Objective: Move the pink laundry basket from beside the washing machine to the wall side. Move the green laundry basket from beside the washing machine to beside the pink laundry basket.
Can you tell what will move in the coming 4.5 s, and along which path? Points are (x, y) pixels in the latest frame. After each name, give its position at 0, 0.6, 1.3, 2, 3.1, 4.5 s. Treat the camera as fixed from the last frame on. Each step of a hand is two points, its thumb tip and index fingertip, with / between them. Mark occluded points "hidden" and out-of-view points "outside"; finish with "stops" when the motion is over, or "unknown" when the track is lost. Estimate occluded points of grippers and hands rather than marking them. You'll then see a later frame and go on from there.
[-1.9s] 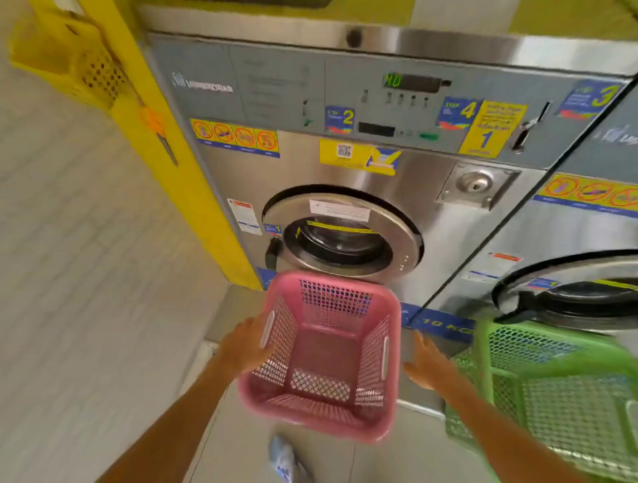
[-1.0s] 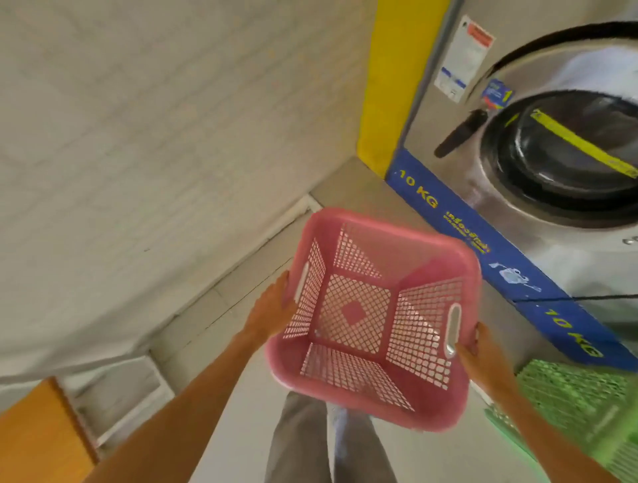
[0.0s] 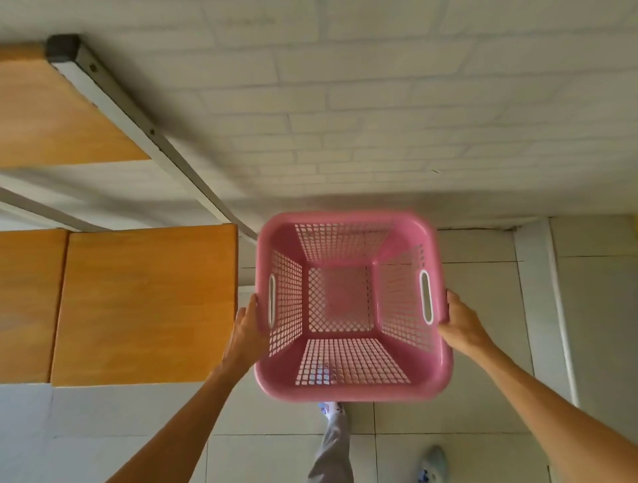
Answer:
pink laundry basket: (349, 304) (335, 276) (310, 246) stops
green laundry basket: outside outside outside outside (593, 439) (518, 281)
left hand: (276, 318)/(258, 296) (289, 315)/(275, 278) outside outside outside/(561, 427) (480, 280)/(454, 248)
right hand: (438, 323)/(435, 300) (439, 315)/(466, 287) unknown

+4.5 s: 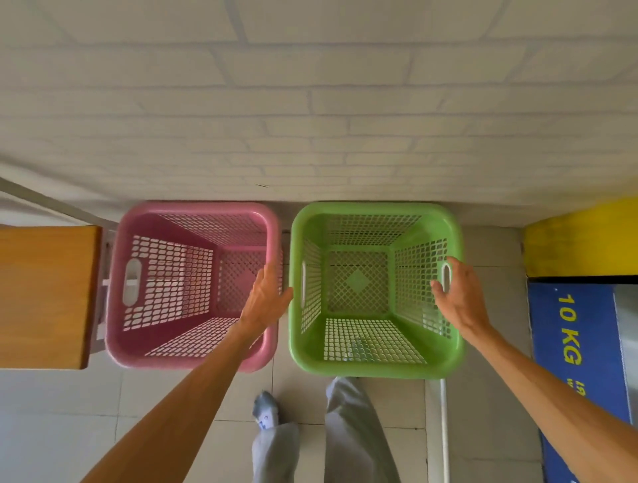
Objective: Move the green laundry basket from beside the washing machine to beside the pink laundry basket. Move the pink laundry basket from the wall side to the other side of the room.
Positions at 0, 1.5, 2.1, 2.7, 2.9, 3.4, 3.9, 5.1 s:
pink laundry basket: (194, 284) (10, 416) hidden hidden hidden hidden outside outside
green laundry basket: (374, 289) (405, 260) stops
left hand: (291, 290)/(279, 258) outside unknown
right hand: (431, 284)/(450, 264) (173, 339)/(189, 291) unknown

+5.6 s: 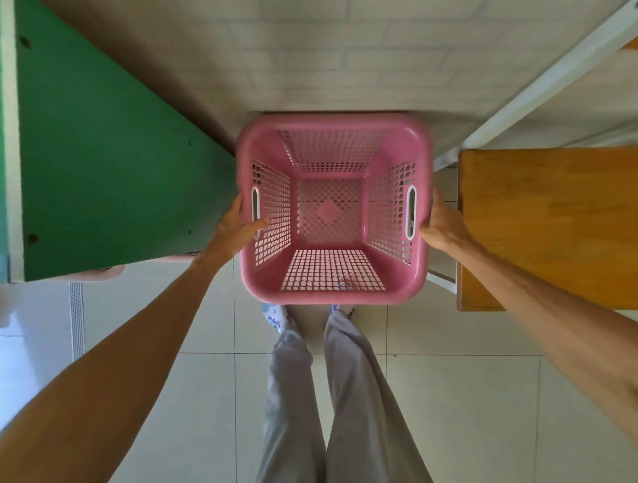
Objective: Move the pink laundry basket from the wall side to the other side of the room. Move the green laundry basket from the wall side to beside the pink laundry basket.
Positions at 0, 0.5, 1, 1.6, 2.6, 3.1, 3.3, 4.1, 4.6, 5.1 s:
pink laundry basket: (334, 209) (345, 219) stops
left hand: (272, 218)/(253, 191) (314, 277)/(251, 185) unknown
right hand: (412, 219)/(424, 192) (537, 239)/(514, 227) unknown

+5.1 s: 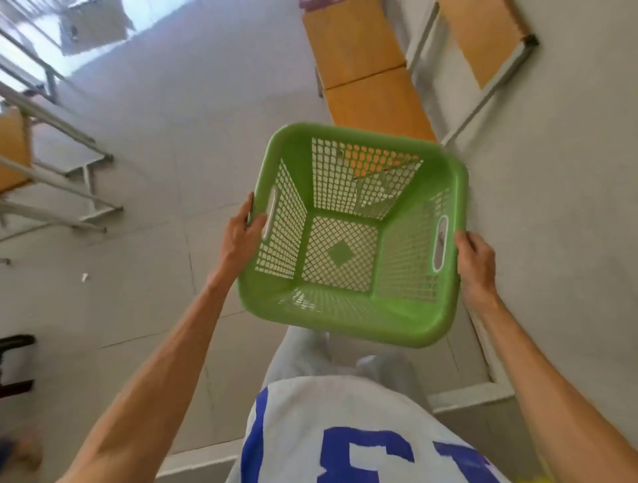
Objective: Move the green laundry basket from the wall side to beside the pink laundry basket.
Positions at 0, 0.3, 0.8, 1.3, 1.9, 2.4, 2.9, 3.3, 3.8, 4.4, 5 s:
green laundry basket: (351, 236) (250, 159) (208, 31) outside outside outside outside outside outside outside outside
left hand: (262, 213)/(252, 189) (133, 160)/(129, 138) (96, 5)/outside outside outside outside outside outside outside outside outside
right hand: (458, 233)/(449, 247) (320, 107)/(319, 112) outside outside outside outside outside outside outside outside outside

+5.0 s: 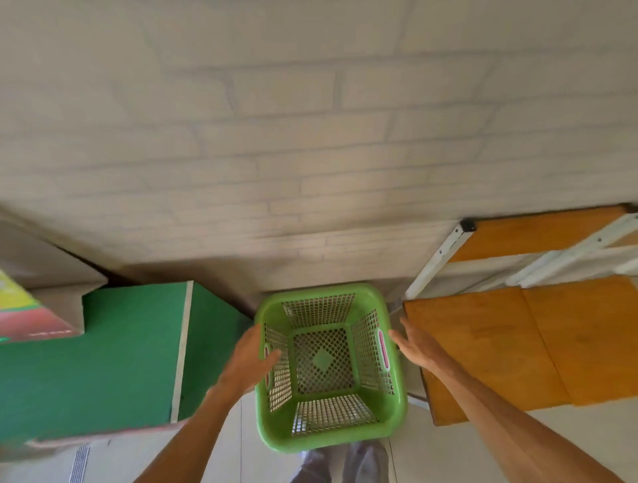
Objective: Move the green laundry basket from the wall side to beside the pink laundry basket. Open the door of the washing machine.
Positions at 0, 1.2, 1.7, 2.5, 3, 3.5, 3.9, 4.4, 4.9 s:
left hand: (282, 353)/(274, 327) outside outside outside outside outside outside outside outside
right hand: (389, 328)/(398, 323) outside unknown

